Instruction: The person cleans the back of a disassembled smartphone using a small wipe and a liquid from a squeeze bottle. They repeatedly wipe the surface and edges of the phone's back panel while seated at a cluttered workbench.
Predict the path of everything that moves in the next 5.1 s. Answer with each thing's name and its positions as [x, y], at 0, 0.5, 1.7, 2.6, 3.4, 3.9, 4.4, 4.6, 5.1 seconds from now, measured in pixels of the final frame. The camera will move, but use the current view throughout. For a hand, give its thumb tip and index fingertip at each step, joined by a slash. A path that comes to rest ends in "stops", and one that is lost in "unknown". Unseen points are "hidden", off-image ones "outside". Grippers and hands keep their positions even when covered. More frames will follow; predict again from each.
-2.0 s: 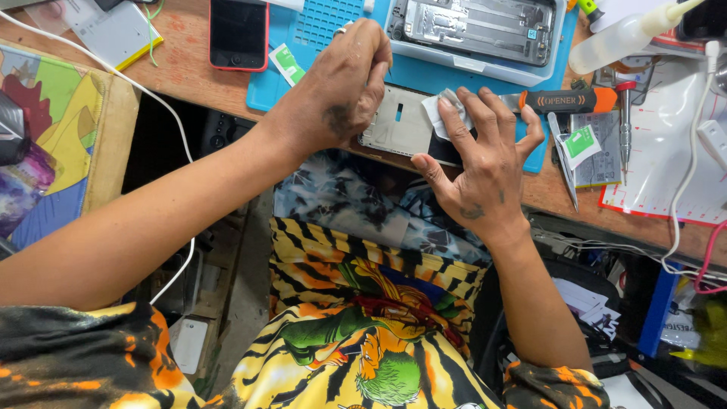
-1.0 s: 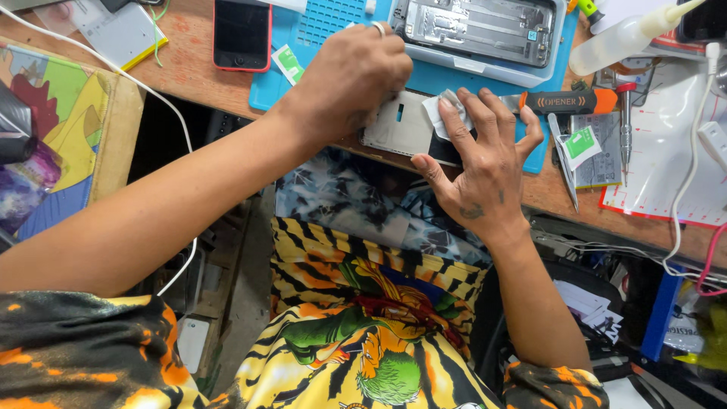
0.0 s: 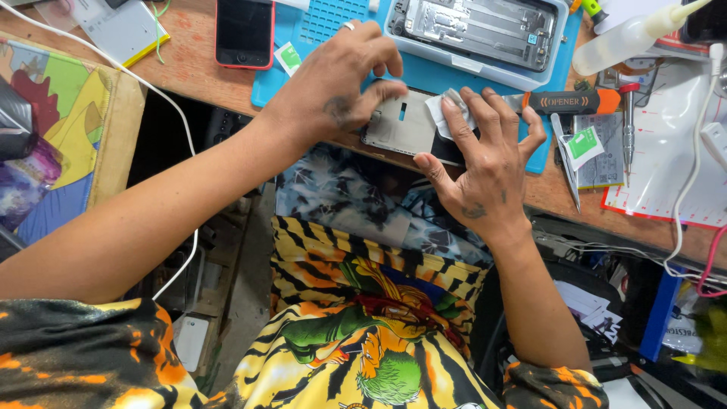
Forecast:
disassembled smartphone frame with grey and black panel: [420, 126] [419, 128] [411, 122] [412, 126] [410, 126] [417, 132] [418, 139] [414, 142] [413, 142]
small white wipe: [445, 112] [443, 112] [435, 105] [406, 87] [405, 87] [478, 116] [458, 110] [423, 97] [422, 100]
clear plastic box containing a phone housing: [476, 34] [476, 34] [476, 34] [476, 34] [476, 34] [476, 34] [476, 34] [468, 39] [444, 36]
left hand: [403, 93]/[386, 75] [412, 83]/[401, 77] [374, 164]/[364, 70] [368, 157]/[372, 73] [372, 162]/[373, 75] [367, 161]/[373, 76] [370, 170]/[377, 83] stops
right hand: [412, 157]/[445, 104] [410, 157]/[444, 104] [391, 158]/[424, 98] [373, 160]/[400, 95] [377, 161]/[398, 95] [456, 175]/[477, 127] [462, 123]/[465, 111] [431, 108]/[433, 102] [431, 109]/[435, 112]

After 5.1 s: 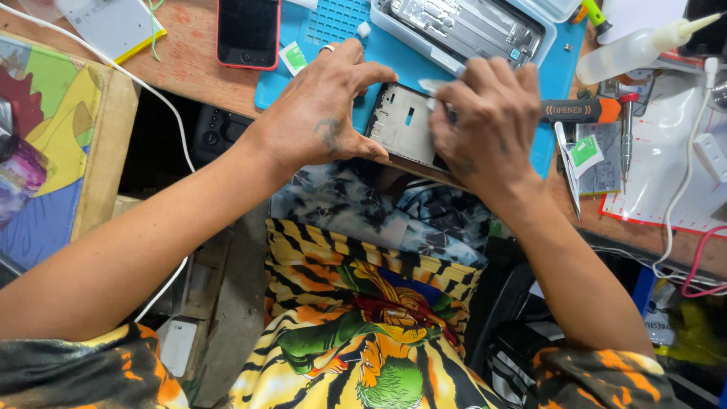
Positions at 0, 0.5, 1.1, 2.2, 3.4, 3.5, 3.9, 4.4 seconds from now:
disassembled smartphone frame with grey and black panel: [427, 134] [436, 134] [438, 137] [475, 107] [434, 196] [436, 202] [444, 235] [443, 245]
small white wipe: [434, 92] [493, 117] [504, 124] [513, 122] [456, 205] [462, 183] [470, 159] [496, 154]
clear plastic box containing a phone housing: [463, 26] [478, 44] stops
left hand: [383, 162]/[390, 76] [384, 161]/[393, 77] [384, 162]/[395, 80] [462, 155]/[472, 31] [383, 130]/[438, 104] [386, 135]/[440, 109] [402, 164]/[450, 136] [395, 167]/[453, 142]
right hand: [442, 101]/[446, 104] [501, 131]/[504, 128] [514, 133]/[518, 135] [530, 134]/[536, 131] [461, 226]/[455, 205] [464, 210]/[464, 189] [473, 165]/[470, 158] [502, 152]/[498, 145]

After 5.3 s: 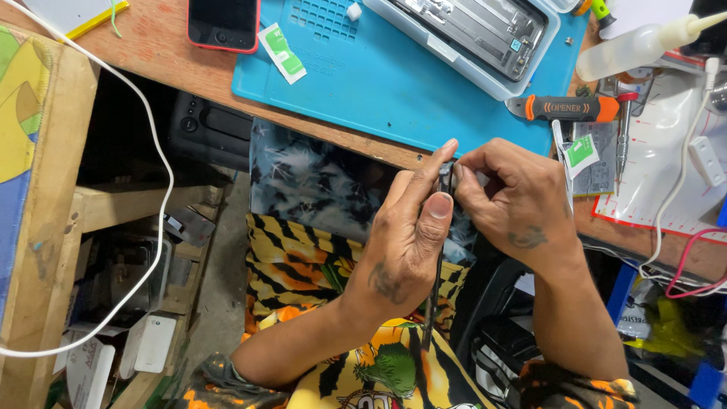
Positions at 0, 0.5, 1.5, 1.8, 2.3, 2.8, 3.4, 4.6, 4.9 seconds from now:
disassembled smartphone frame with grey and black panel: [436, 252] [434, 254] [440, 256] [441, 257] [433, 256] [424, 247] [413, 255] [375, 186] [377, 184]
small white wipe: hidden hidden [452, 165] [459, 166] [477, 173] [468, 172] [463, 186] [546, 150] [527, 158]
left hand: [443, 194]/[448, 142] [431, 189]/[451, 144] [419, 180]/[451, 153] [428, 184]/[448, 151] [406, 175]/[453, 155] [389, 168]/[456, 183] [393, 177]/[452, 204] [391, 196]/[389, 170] [394, 182]/[387, 142]
right hand: [462, 167]/[470, 167] [468, 165]/[477, 171] [462, 180]/[465, 167] [462, 180]/[468, 173] [479, 167]/[486, 168] [482, 173]/[482, 155] [464, 183]/[458, 175] [546, 149]/[552, 149] [531, 157]/[541, 155]

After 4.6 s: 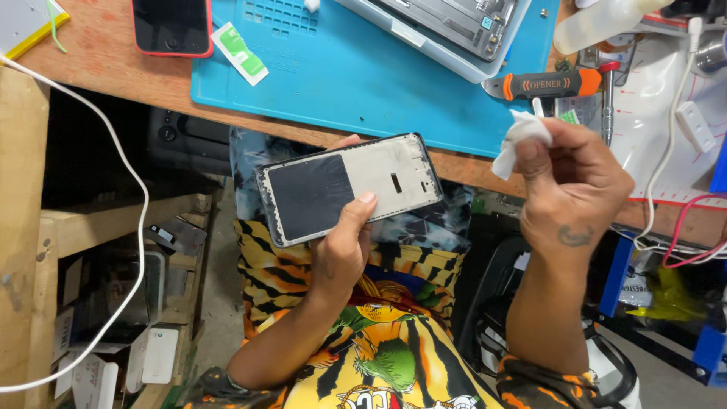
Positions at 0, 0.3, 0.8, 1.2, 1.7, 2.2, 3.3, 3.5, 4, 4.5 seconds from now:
disassembled smartphone frame with grey and black panel: [349, 189] [348, 188] [347, 190] [346, 189] [349, 200] [352, 203] [344, 203] [346, 203] [350, 207] [348, 180]
small white wipe: [520, 140] [501, 150] [425, 152] [419, 139] [423, 164] [415, 140] [446, 155] [423, 151] [410, 133] [451, 163]
left hand: [365, 198]/[362, 170] [365, 185]/[355, 143] [366, 186]/[351, 143] [362, 186]/[345, 144] [367, 197]/[347, 152] [368, 200]/[351, 155] [364, 197]/[344, 155] [366, 198]/[345, 154] [368, 201]/[349, 156] [366, 197]/[373, 181]
right hand: [519, 139]/[527, 138] [505, 149]/[516, 145] [419, 152]/[436, 156] [417, 138]/[430, 141] [427, 168]/[433, 168] [422, 144]/[426, 142] [455, 158]/[459, 150] [432, 164]/[430, 155] [412, 137]/[415, 131] [452, 164]/[451, 152]

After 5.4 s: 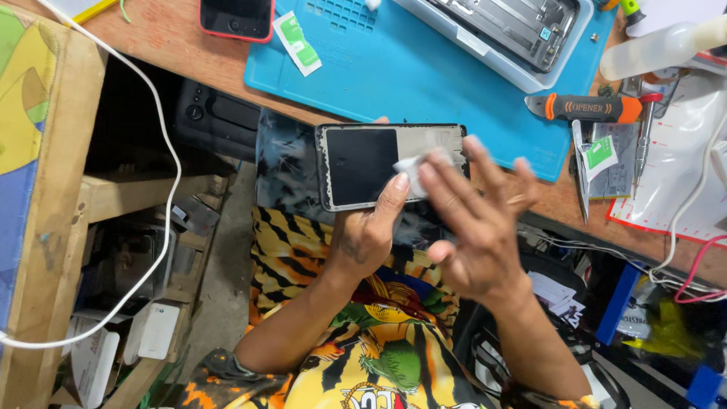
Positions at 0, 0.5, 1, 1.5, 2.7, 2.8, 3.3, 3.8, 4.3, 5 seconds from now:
disassembled smartphone frame with grey and black panel: [393, 166] [373, 163] [420, 103] [407, 114] [422, 115] [426, 115] [426, 112] [418, 110] [421, 113] [418, 103]
small white wipe: [416, 174] [395, 179] [440, 142] [432, 139] [403, 108] [388, 88] [395, 96] [386, 60] [416, 131] [464, 140]
left hand: [399, 177]/[395, 136] [326, 136]/[397, 127] [413, 63]/[437, 89] [378, 116]/[333, 33] [358, 113]/[349, 42] [343, 111]/[349, 41] [350, 106]/[347, 37] [416, 162]/[336, 31] [419, 164]/[336, 31] [419, 152]/[329, 36]
right hand: [425, 243]/[418, 157] [418, 271]/[410, 173] [427, 220]/[440, 133] [406, 207]/[428, 127] [388, 198]/[404, 97] [369, 195]/[387, 85] [360, 191]/[382, 81] [370, 174]/[360, 72] [403, 220]/[393, 133] [462, 159]/[468, 149]

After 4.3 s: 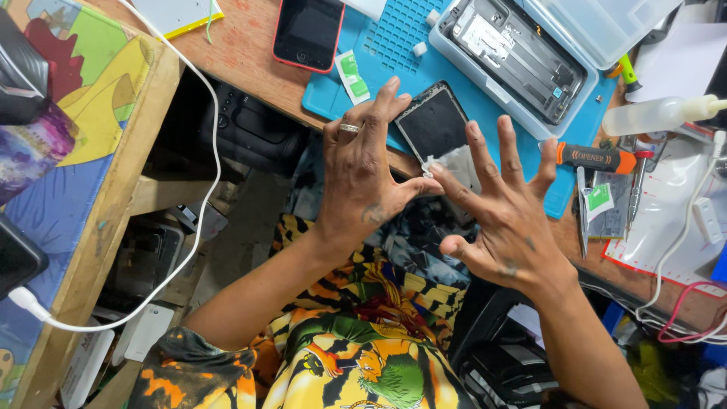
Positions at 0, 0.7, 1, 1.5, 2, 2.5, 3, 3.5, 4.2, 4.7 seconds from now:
disassembled smartphone frame with grey and black panel: [452, 153] [450, 145] [477, 125] stops
small white wipe: [448, 168] [486, 180] [551, 195] [540, 197] [457, 178] [584, 388] [547, 304] [398, 142] [395, 139] [399, 129]
translucent squeeze bottle with needle tip: [658, 115] [658, 115] [658, 115] [658, 115] [658, 115] [685, 107] [620, 173] [577, 175] [583, 180] [573, 197]
left hand: [445, 196]/[392, 83] [446, 186]/[386, 85] [454, 163]/[419, 101] [533, 198]/[530, 190] [454, 164]/[445, 167] [492, 298]/[510, 283] [494, 295]/[491, 286] [389, 130]/[383, 122] [386, 130]/[378, 118] [389, 131]/[378, 114]
right hand: [432, 242]/[425, 167] [482, 195]/[489, 188] [583, 191]/[572, 178] [577, 212]/[558, 187] [672, 159]/[710, 152] [645, 117]/[676, 111] [577, 181]/[626, 141] [544, 192]/[562, 148] [548, 199]/[565, 155] [548, 211]/[567, 169]

